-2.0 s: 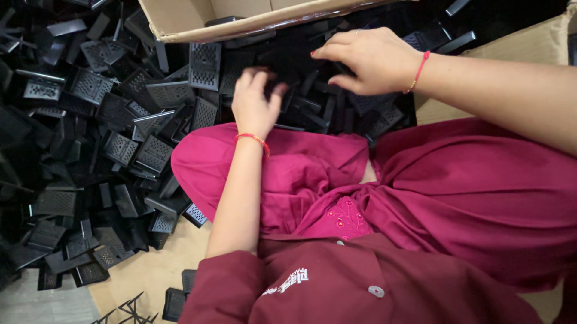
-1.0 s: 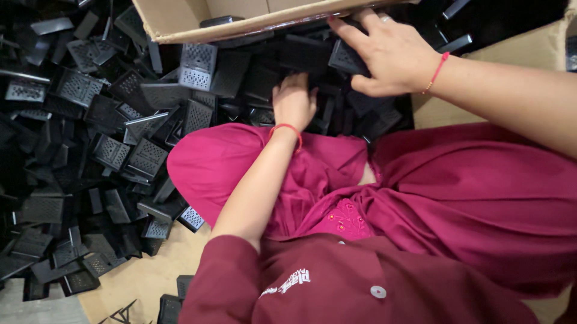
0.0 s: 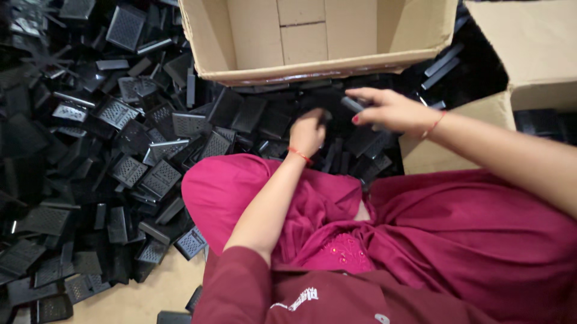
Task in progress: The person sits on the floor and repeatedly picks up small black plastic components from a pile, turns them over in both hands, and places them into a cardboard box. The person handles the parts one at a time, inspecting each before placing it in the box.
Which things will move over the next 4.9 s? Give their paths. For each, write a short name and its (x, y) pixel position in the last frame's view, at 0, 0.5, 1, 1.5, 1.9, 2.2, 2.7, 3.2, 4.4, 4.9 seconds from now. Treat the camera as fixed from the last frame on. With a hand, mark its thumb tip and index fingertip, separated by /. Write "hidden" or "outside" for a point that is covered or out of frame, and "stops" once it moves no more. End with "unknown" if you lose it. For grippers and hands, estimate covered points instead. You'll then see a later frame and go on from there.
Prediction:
black perforated plastic case half: (357, 105) (327, 99) (314, 90) (330, 87) (331, 88) (331, 90) (321, 87) (320, 96) (304, 84) (306, 92)
black perforated plastic case half: (323, 118) (308, 112) (302, 93) (317, 92) (319, 92) (319, 95) (313, 91) (314, 101) (299, 105) (309, 108)
left hand: (325, 121)/(328, 109) (316, 132)/(299, 79) (323, 108)/(307, 60) (347, 122)/(320, 55) (339, 122)/(322, 62) (337, 121)/(325, 66) (334, 116)/(320, 64) (328, 112)/(321, 69) (270, 91)/(306, 61) (283, 106)/(289, 90)
right hand: (355, 120)/(342, 91) (331, 127)/(311, 95) (326, 109)/(304, 71) (350, 117)/(324, 76) (346, 114)/(323, 78) (343, 115)/(323, 78) (342, 111)/(318, 82) (335, 112)/(310, 82) (345, 98)/(332, 70) (338, 109)/(329, 75)

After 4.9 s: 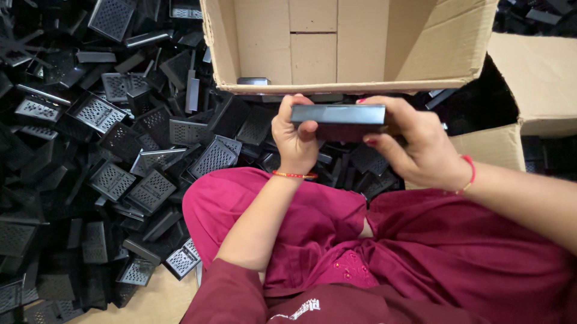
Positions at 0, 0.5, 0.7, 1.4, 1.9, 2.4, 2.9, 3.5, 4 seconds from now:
black perforated plastic case half: (338, 115) (379, 92) (391, 85) (373, 85) stops
black perforated plastic case half: hidden hidden hidden hidden (358, 141) (387, 151) (397, 143) (362, 111) (357, 127)
black perforated plastic case half: hidden hidden hidden (312, 134) (323, 139) (339, 145) (346, 122) (340, 107) (336, 118)
left hand: (314, 128)/(310, 107) (325, 115)/(321, 114) (325, 141)/(320, 135) (316, 146)/(311, 133) (343, 142)/(348, 120) (318, 114)/(322, 119) (316, 118)/(326, 80) (353, 135)/(338, 87) (344, 136)/(332, 91)
right hand: (371, 135)/(365, 101) (421, 86)/(421, 91) (404, 94)/(410, 95) (379, 122)/(384, 88) (363, 168)/(355, 100) (389, 174)/(354, 129) (393, 161)/(355, 116) (364, 140)/(357, 90) (359, 158)/(349, 102)

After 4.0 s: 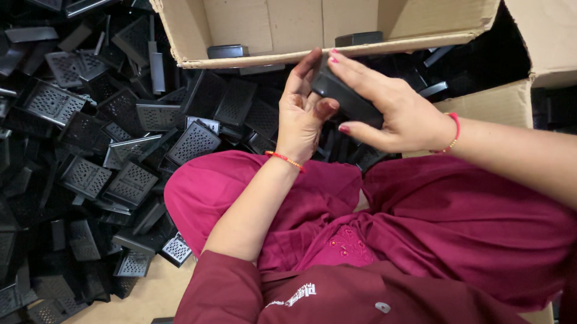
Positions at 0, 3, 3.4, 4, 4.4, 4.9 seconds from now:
black perforated plastic case half: (347, 92) (281, 49) stops
black perforated plastic case half: hidden (335, 113) (341, 104) (350, 92) (358, 82) (339, 73)
black perforated plastic case half: hidden hidden hidden (320, 114) (339, 113) (306, 74)
left hand: (332, 104)/(316, 51) (324, 111)/(319, 99) (293, 133)/(303, 120) (309, 93)/(312, 84) (297, 98)/(317, 54) (325, 102)/(298, 39)
right hand: (350, 128)/(336, 63) (361, 128)/(331, 84) unknown

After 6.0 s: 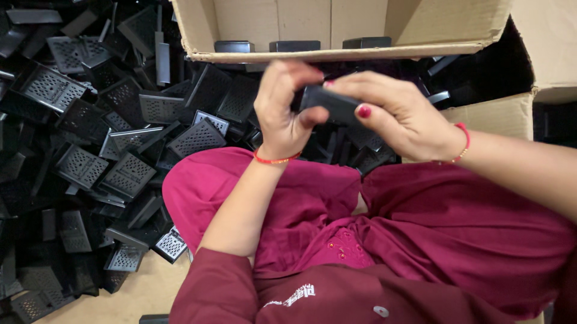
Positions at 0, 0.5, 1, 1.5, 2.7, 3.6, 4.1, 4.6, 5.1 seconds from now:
black perforated plastic case half: (332, 102) (318, 100) hidden hidden hidden hidden hidden (337, 44) (337, 44)
black perforated plastic case half: hidden hidden hidden hidden (337, 137) (372, 83) (369, 83) (340, 95) (327, 94)
black perforated plastic case half: hidden hidden hidden hidden hidden (283, 103) (326, 80) (310, 103) (304, 98)
left hand: (332, 116)/(312, 75) (269, 119)/(285, 87) (268, 47)/(267, 49) (256, 147)/(269, 116) (314, 127)/(309, 113) (308, 130)/(288, 86) (366, 116)/(333, 41) (338, 130)/(315, 55) (334, 125)/(309, 61)
right hand: (360, 110)/(333, 92) (346, 127)/(340, 94) (422, 32)/(417, 28) (361, 74)/(371, 57) (343, 137)/(322, 138) (392, 79)/(361, 70) (386, 118)/(374, 79) (359, 125)/(334, 96) (354, 119)/(324, 94)

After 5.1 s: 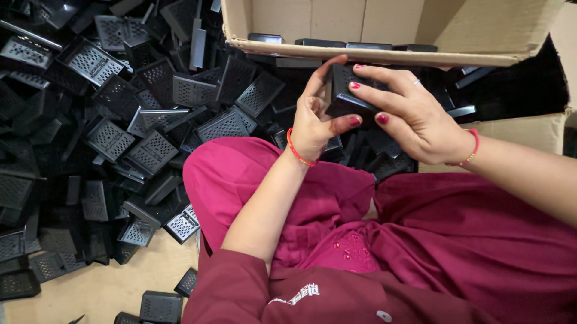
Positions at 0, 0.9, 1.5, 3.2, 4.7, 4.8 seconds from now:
left hand: (359, 123)/(341, 59) (354, 116)/(329, 62) (354, 130)/(334, 72) (323, 146)/(321, 112) (299, 78)/(302, 60) (300, 80)/(302, 66)
right hand: (380, 119)/(354, 90) (379, 117)/(352, 90) (375, 132)/(341, 111) (411, 80)/(430, 72) (420, 88)/(403, 77) (414, 85)/(400, 71)

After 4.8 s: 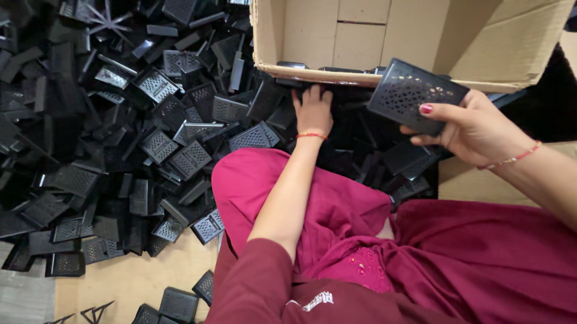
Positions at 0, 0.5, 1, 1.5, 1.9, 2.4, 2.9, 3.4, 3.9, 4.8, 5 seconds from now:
black perforated plastic case half: (417, 97) (394, 102) (352, 134) (322, 82) (380, 88) (381, 105) (357, 90) (347, 86) (333, 92) (326, 102) (314, 96)
black perforated plastic case half: hidden (359, 120) (384, 174) (340, 137) (349, 77) (363, 97) (341, 90) (328, 89) (314, 93) (326, 117) (317, 111)
left hand: (326, 106)/(329, 95) (336, 108)/(339, 85) (326, 129)/(373, 119) (318, 116)/(319, 85) (353, 82)/(334, 55) (370, 115)/(352, 74) (362, 121)/(344, 68) (352, 121)/(328, 69) (331, 121)/(321, 73) (294, 113)/(307, 101) (281, 108)/(298, 95)
right hand: (429, 111)/(416, 99) (411, 113)/(399, 89) (383, 149)/(348, 125) (368, 89)/(329, 70) (395, 118)/(362, 69) (389, 127)/(370, 85) (375, 115)/(354, 86) (366, 109)/(343, 87) (343, 149)/(327, 88) (353, 112)/(344, 77) (341, 123)/(338, 81)

